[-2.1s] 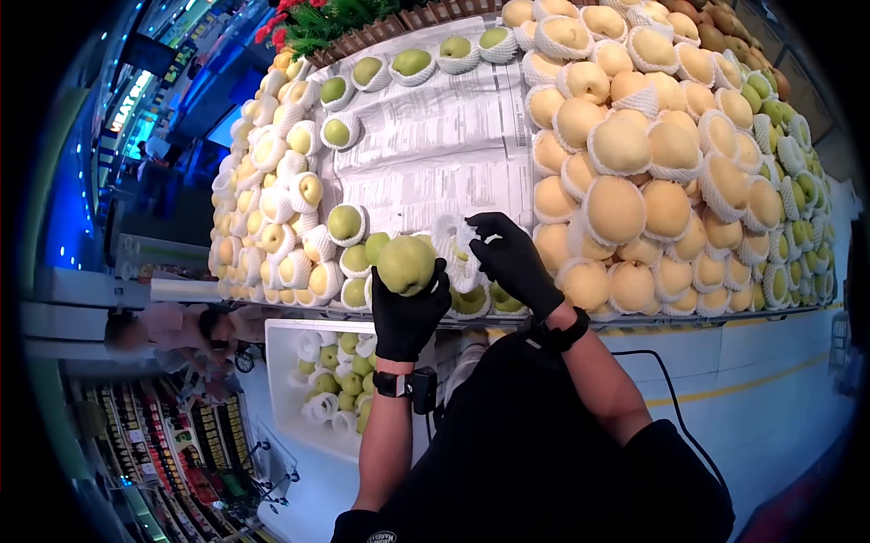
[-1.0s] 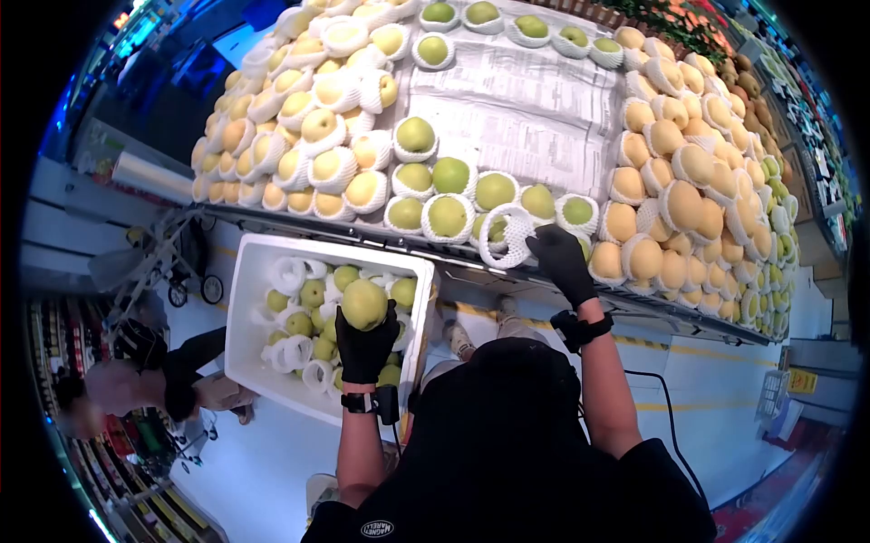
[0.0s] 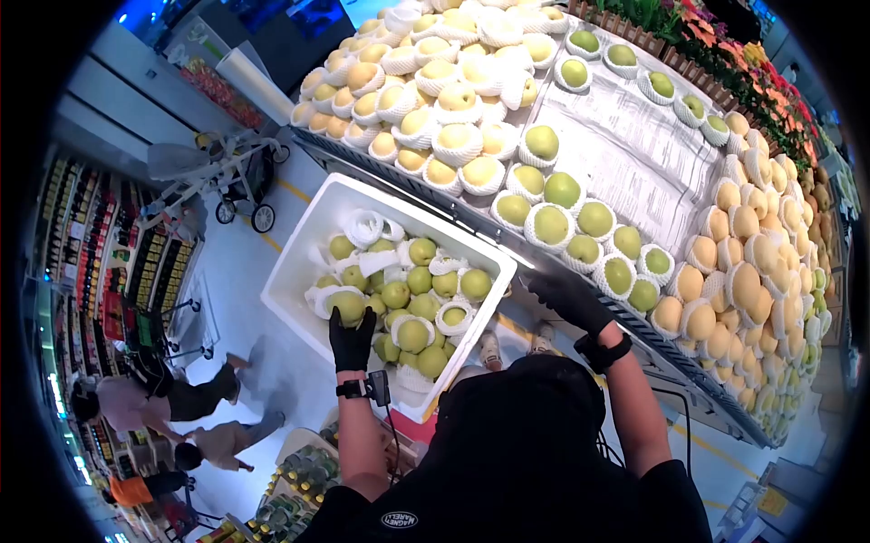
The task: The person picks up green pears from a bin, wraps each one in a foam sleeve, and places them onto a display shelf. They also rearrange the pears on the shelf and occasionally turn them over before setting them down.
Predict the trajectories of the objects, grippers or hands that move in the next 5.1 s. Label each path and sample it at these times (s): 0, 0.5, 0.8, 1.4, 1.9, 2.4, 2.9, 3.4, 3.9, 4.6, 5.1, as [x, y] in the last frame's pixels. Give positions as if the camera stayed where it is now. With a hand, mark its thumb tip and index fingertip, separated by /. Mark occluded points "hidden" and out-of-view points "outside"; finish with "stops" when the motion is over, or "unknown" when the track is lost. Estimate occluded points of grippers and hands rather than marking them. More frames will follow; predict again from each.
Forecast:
green pear: [347, 307] [360, 260] [372, 274] stops
green pear: [574, 72] [574, 72] [574, 72] [574, 72] [574, 72] [574, 72] [574, 72] [574, 72] [583, 72] [589, 69] [647, 169]
white foam sleeve: [572, 76] [572, 76] [572, 76] [572, 76] [572, 76] [572, 76] [572, 76] [572, 76] [584, 74] [590, 69] [647, 172]
left hand: [372, 313]/[356, 302] [370, 273]/[361, 253] [379, 265]/[374, 270] [382, 281]/[378, 282] [452, 264]/[462, 272] [517, 225]/[518, 231] [592, 159]/[582, 149] [591, 98]/[563, 63] [593, 92]/[583, 58] [599, 84]/[593, 54] [658, 194]/[651, 146]
right hand: [537, 288]/[534, 284] [557, 307]/[553, 298] [571, 311]/[566, 302] [574, 294]/[571, 295] [594, 260]/[592, 265] [637, 259]/[631, 260] [668, 272]/[665, 265] [679, 264]/[672, 259] [673, 264]/[666, 260] [660, 264]/[654, 260] [675, 239]/[675, 224]

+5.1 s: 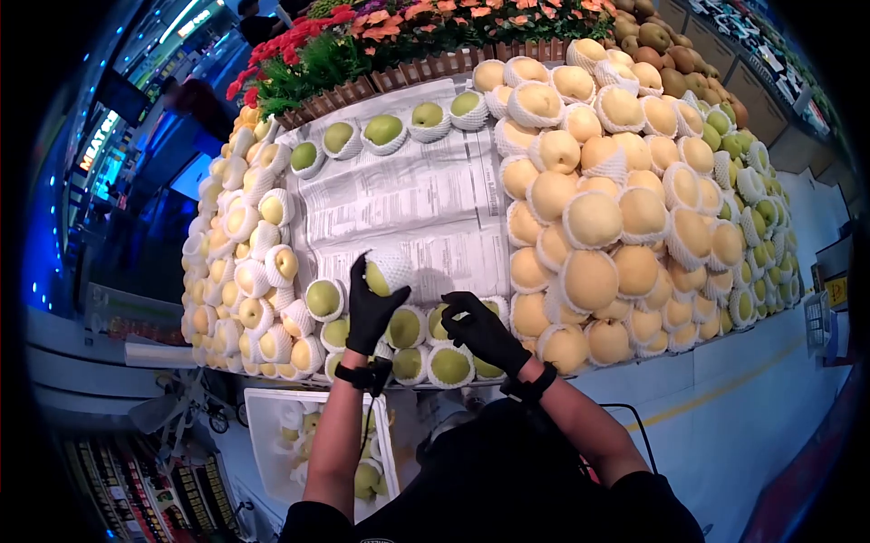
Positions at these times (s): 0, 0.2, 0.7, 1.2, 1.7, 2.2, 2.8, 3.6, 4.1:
green pear: [382, 276] [419, 318] [441, 328] [405, 357] [384, 398] [358, 410] [356, 408] [361, 428] [337, 447]
white foam sleeve: [391, 269] [427, 304] [443, 321] [407, 349] [382, 376] [349, 398] [353, 417] [323, 422] [302, 414]
left hand: [407, 290]/[367, 253] [445, 333]/[403, 296] [458, 357]/[414, 313] [413, 391]/[377, 346] [357, 397]/[358, 384] [332, 410]/[339, 404] [334, 421]/[335, 414] [316, 439]/[314, 440] [328, 455]/[310, 426]
right hand: [445, 325]/[444, 302] [444, 326]/[449, 298] [461, 330]/[464, 301] [432, 345]/[431, 323] [392, 382]/[394, 372] [352, 426]/[361, 394] [349, 429]/[363, 389] [361, 454]/[362, 405] [341, 465]/[331, 426]

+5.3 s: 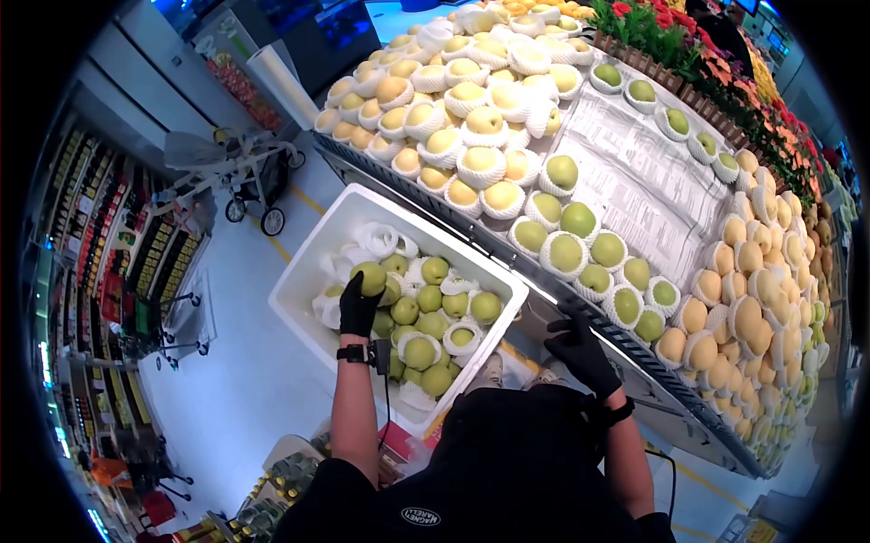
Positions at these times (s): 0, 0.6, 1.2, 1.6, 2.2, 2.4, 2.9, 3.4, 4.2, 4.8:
green pear: [368, 278] [328, 278] [306, 285] [331, 281] [327, 271] [329, 266] hidden hidden hidden hidden
left hand: [383, 291]/[366, 274] [344, 286]/[321, 267] [298, 272]/[299, 278] [325, 265]/[321, 277] [322, 268]/[322, 279] [324, 258]/[332, 269] [405, 247]/[408, 262] [490, 223]/[487, 216] [565, 197]/[576, 153] [569, 191]/[577, 160]
right hand: [547, 346]/[559, 310] [556, 338]/[559, 313] [561, 336]/[562, 316] [568, 344]/[566, 329] [579, 353]/[578, 341] [576, 347]/[574, 337] [587, 326]/[585, 341] [626, 318]/[618, 329] [671, 320]/[663, 322] [673, 321]/[663, 322]

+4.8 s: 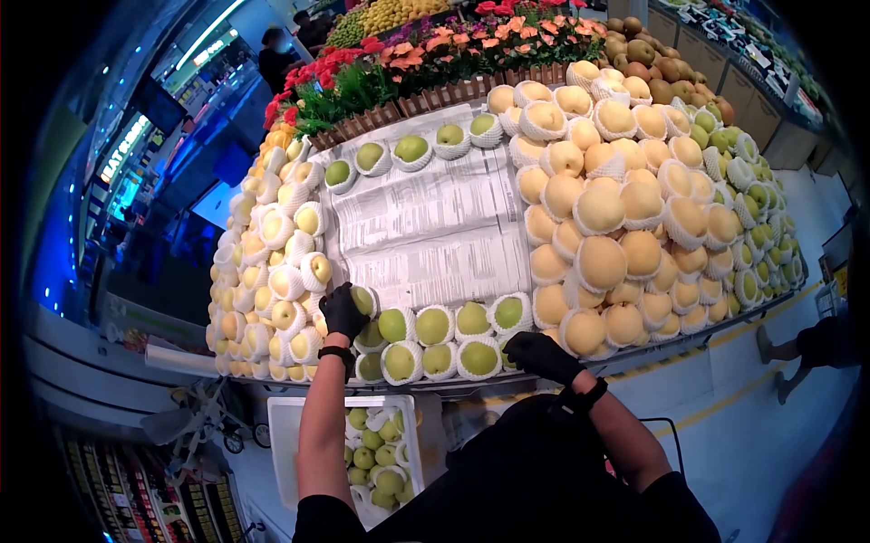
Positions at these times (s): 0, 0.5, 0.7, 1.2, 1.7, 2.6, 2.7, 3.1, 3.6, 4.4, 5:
green pear: [357, 301] [358, 302] [360, 301] [354, 299] [412, 314] [466, 311] [466, 311] [461, 321] [448, 333] [467, 309] [427, 354]
white foam sleeve: [364, 301] [365, 302] [367, 301] [361, 298] [429, 307] [447, 311] [447, 311] [440, 319] [432, 319] [425, 323] [408, 361]
left hand: [366, 313]/[351, 287] [364, 314]/[351, 291] [365, 318]/[353, 285] [366, 312]/[348, 284] [438, 327]/[397, 300] [444, 338]/[427, 323] [445, 339]/[428, 324] [420, 340]/[412, 324] [419, 338]/[431, 328] [413, 342]/[405, 332] [438, 376]/[399, 338]
right hand: [508, 350]/[506, 353] [499, 351]/[500, 353] [496, 351]/[496, 355] [501, 352]/[501, 355] [445, 340]/[444, 304] [452, 333]/[474, 284] [450, 335]/[475, 288] [455, 337]/[470, 294] [445, 362]/[448, 299] [465, 331]/[475, 287] [425, 384]/[424, 330]

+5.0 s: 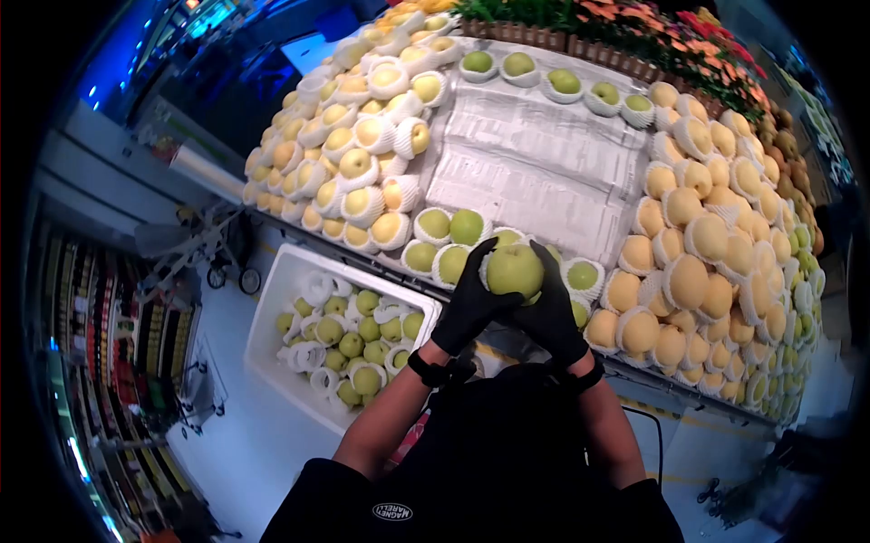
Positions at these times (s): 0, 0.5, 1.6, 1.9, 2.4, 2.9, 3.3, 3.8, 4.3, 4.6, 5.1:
green pear: [514, 271] [409, 294] [335, 363] [339, 364] [339, 364] hidden hidden hidden hidden hidden hidden
white foam sleeve: [489, 269] [433, 275] [344, 359] [348, 360] hidden hidden hidden hidden hidden hidden hidden
left hand: [521, 299]/[497, 241] [412, 308]/[393, 277] [332, 356]/[327, 357] [322, 360]/[317, 360] [325, 336]/[329, 334] [372, 288]/[378, 301] [431, 250]/[440, 266] [529, 217]/[524, 205] [582, 153]/[579, 136] [608, 132]/[602, 114] [649, 126]/[649, 93]
right hand: [502, 301]/[533, 247] [478, 315]/[483, 269] [457, 331]/[459, 315] [459, 335]/[462, 318] [481, 336]/[480, 336] [525, 323]/[519, 323] [571, 304]/[566, 304] [596, 299]/[597, 285] [588, 287]/[595, 269] [601, 275]/[609, 258] [610, 268]/[619, 254]

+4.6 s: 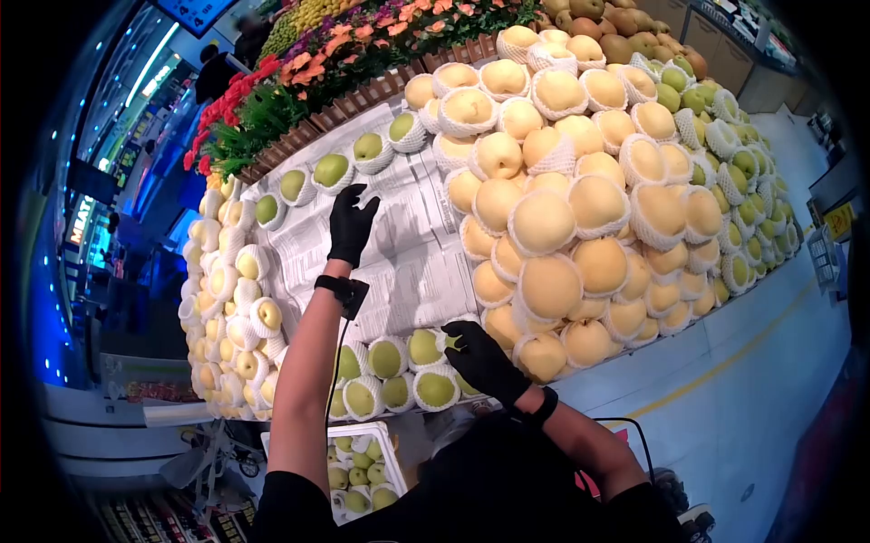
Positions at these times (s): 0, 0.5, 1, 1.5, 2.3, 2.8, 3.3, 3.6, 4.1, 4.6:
green pear: [401, 128] [403, 126] [406, 129] [402, 129] [400, 264] [422, 326] [431, 328] [443, 328] [448, 339] [437, 356]
white foam sleeve: [408, 134] [411, 130] [413, 134] [411, 131] [406, 259] [426, 322] [431, 320] [428, 325] [435, 326] [431, 334]
left hand: [377, 200]/[363, 186] [420, 143]/[396, 111] [414, 155]/[406, 110] [421, 148]/[410, 109] [422, 289]/[382, 236] [441, 364]/[386, 305] [420, 370]/[391, 331] [427, 372]/[400, 340] [419, 371]/[396, 345] [404, 360]/[420, 342]
right hand: [448, 353]/[448, 329] [453, 340]/[455, 317] [457, 342]/[457, 322] [461, 339]/[458, 325] [444, 340]/[447, 299] [436, 351]/[440, 299] [433, 359]/[447, 299] [428, 369]/[446, 303] [435, 376]/[453, 307] [443, 405]/[444, 322]

